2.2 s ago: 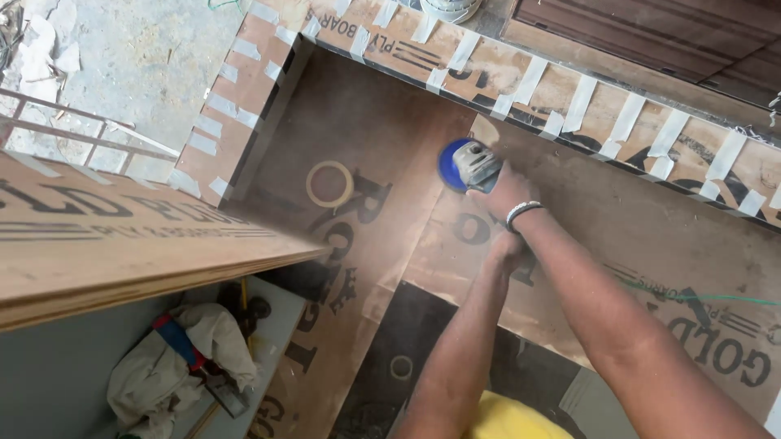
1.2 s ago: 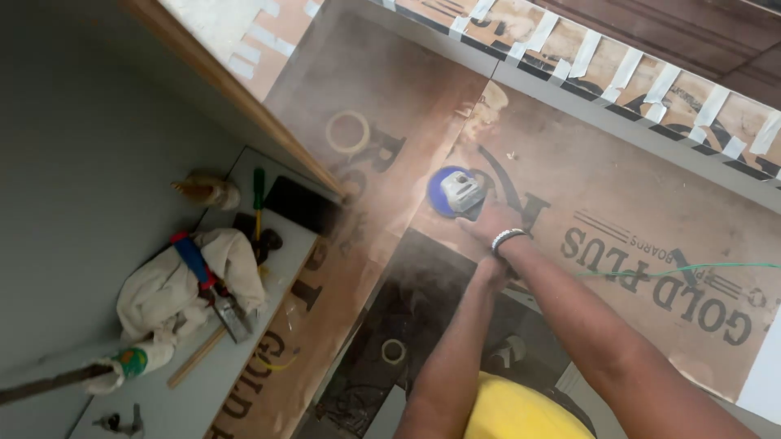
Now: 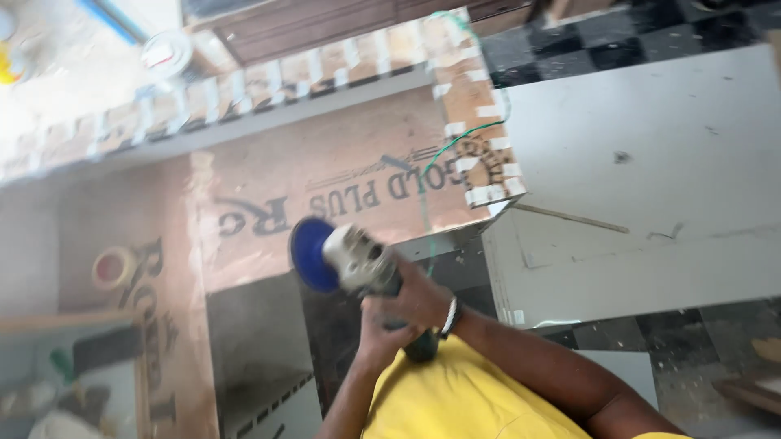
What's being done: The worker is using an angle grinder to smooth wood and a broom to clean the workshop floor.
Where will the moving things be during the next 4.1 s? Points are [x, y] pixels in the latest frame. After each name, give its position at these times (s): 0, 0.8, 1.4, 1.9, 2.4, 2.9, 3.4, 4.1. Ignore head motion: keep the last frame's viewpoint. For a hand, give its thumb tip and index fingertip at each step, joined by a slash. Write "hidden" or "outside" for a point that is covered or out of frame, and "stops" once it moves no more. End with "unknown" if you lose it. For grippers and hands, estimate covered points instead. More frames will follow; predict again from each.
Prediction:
angle grinder with blue disc: [364, 268] [291, 250] [522, 235] [447, 418] [426, 371] [609, 81] [684, 18] outside
green power cord: [437, 165] [482, 297] [562, 256] [473, 191] [537, 224] hidden hidden [312, 259]
left hand: [415, 334]/[410, 309] [371, 287]/[349, 253] [601, 255]/[547, 244] [515, 380]/[480, 378] [491, 344]/[456, 341] [680, 110]/[602, 107] [730, 84]/[668, 95] [591, 3]/[557, 18]
right hand: [368, 305]/[369, 261] [588, 265]/[584, 250] [589, 250]/[577, 252] [497, 89]/[486, 88] [598, 119]/[595, 108] [646, 91]/[585, 118] [696, 33]/[651, 48] [553, 7]/[541, 19]

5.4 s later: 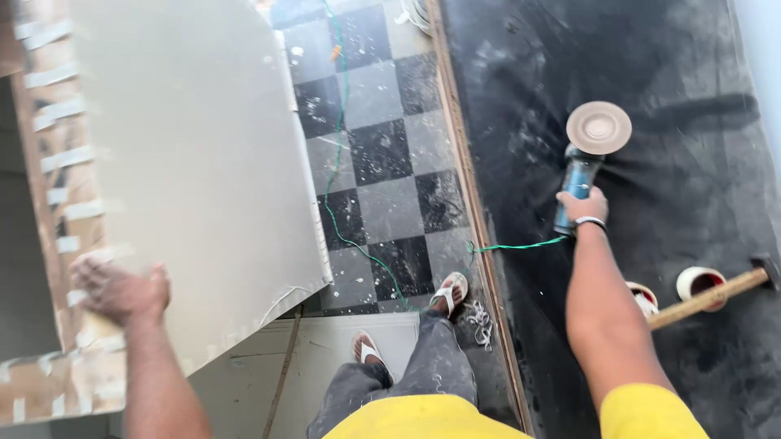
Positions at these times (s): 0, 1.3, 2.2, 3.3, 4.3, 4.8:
angle grinder with blue disc: [583, 168] hidden hidden hidden hidden [576, 226]
left hand: [159, 266]/[79, 261] [243, 155]/[225, 166] [224, 19]/[229, 49] outside outside outside
right hand: [559, 192]/[584, 187] [513, 191]/[537, 193] outside outside outside outside

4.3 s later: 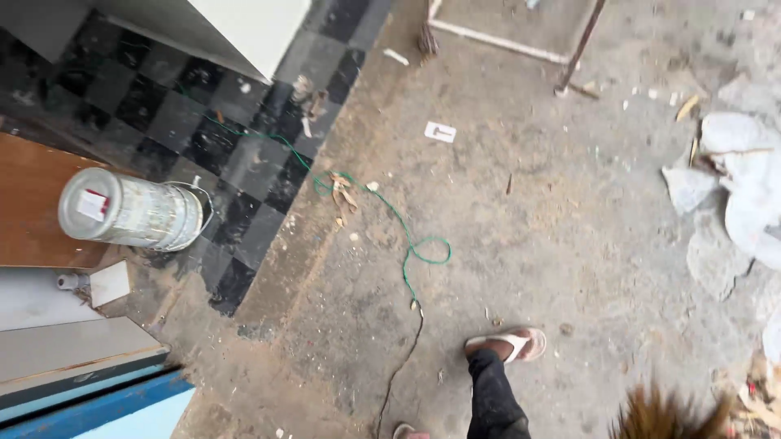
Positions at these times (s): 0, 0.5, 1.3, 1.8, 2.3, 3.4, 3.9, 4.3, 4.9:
grass broom with pink handle: [669, 417] [568, 304] [192, 62] outside outside hidden hidden hidden outside
left hand: outside/[423, 429] [450, 376]/[404, 316] [220, 168]/[211, 146] [45, 25]/[74, 10] [85, 127]/[98, 117] outside outside outside outside
right hand: [630, 426]/[646, 411] outside [238, 162]/[260, 156] outside outside unknown

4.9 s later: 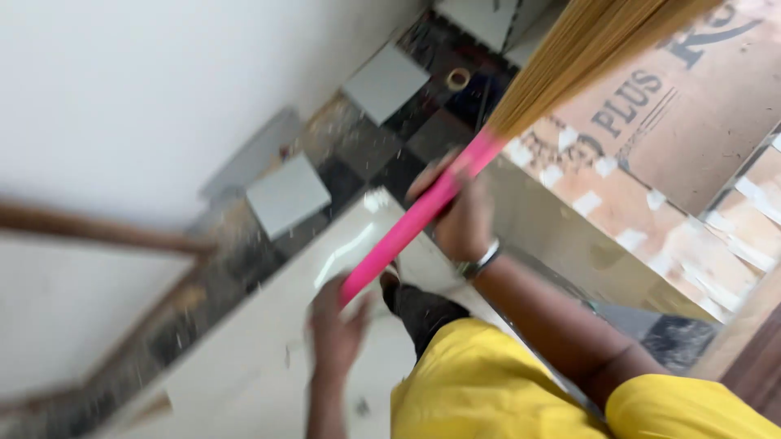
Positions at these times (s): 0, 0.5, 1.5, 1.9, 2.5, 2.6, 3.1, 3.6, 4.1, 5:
grass broom with pink handle: [500, 132] [412, 84] [487, 85] [552, 71] [600, 31] [555, 73] [517, 68] [536, 72] [552, 20] [574, 96]
left hand: [371, 297]/[349, 276] [244, 194]/[243, 184] [349, 19]/[370, 9] outside outside outside outside [362, 2]/[375, 8] [362, 18]/[362, 21] [451, 25]/[448, 22]
right hand: [461, 161]/[443, 167] [368, 102]/[361, 109] [469, 90]/[464, 94] [529, 79]/[521, 81] [560, 53]/[556, 60] [532, 57]/[531, 65] [518, 32]/[514, 39] [519, 6]/[517, 20] [518, 2]/[520, 14] [532, 70]/[530, 78]

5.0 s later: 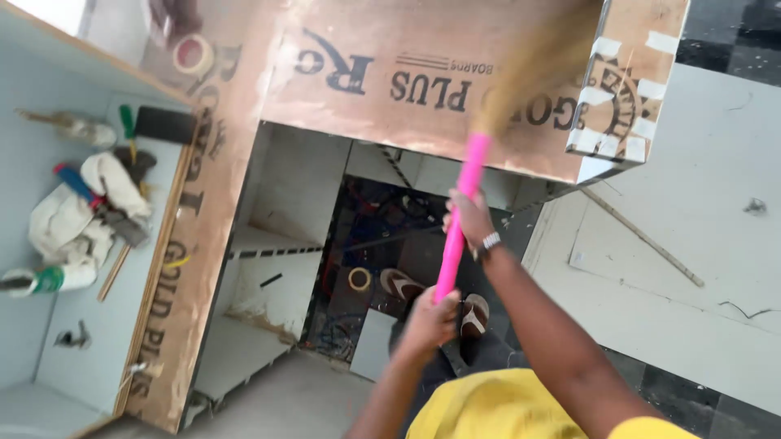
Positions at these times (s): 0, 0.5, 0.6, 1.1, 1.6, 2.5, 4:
grass broom with pink handle: [483, 132] [408, 94] [401, 92] [417, 101] [448, 123] [409, 203] [397, 124]
left hand: [457, 294]/[449, 299] [457, 263]/[458, 266] [465, 263]/[462, 261] [477, 270]/[471, 271] [461, 299]/[461, 307] [442, 431]/[435, 427] [273, 160]/[268, 152]
right hand: [451, 189]/[454, 189] [415, 164]/[421, 156] [416, 167]/[418, 148] [428, 176]/[426, 160] [432, 201]/[428, 188] [390, 246]/[390, 247] [402, 152]/[411, 144]

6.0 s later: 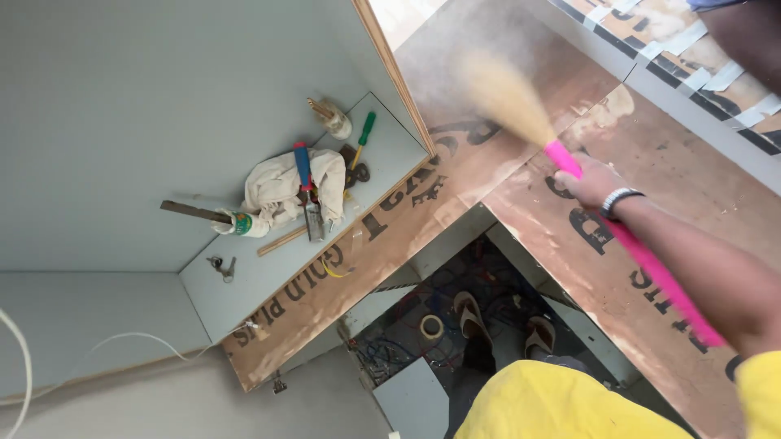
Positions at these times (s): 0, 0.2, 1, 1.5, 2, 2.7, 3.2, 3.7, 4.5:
grass broom with pink handle: [553, 146] [520, 210] [586, 251] outside [434, 340] [556, 339] [602, 307] [566, 335] [515, 165]
masking tape roll with red core: hidden hidden outside outside outside outside outside [386, 387] [362, 148]
right hand: [551, 179]/[561, 167] [550, 226]/[558, 215] [607, 295]/[616, 301] [426, 432]/[422, 426] [441, 376]/[446, 372] [551, 366]/[552, 365] [599, 350]/[590, 338] [611, 371]/[598, 341] [534, 187]/[543, 172]

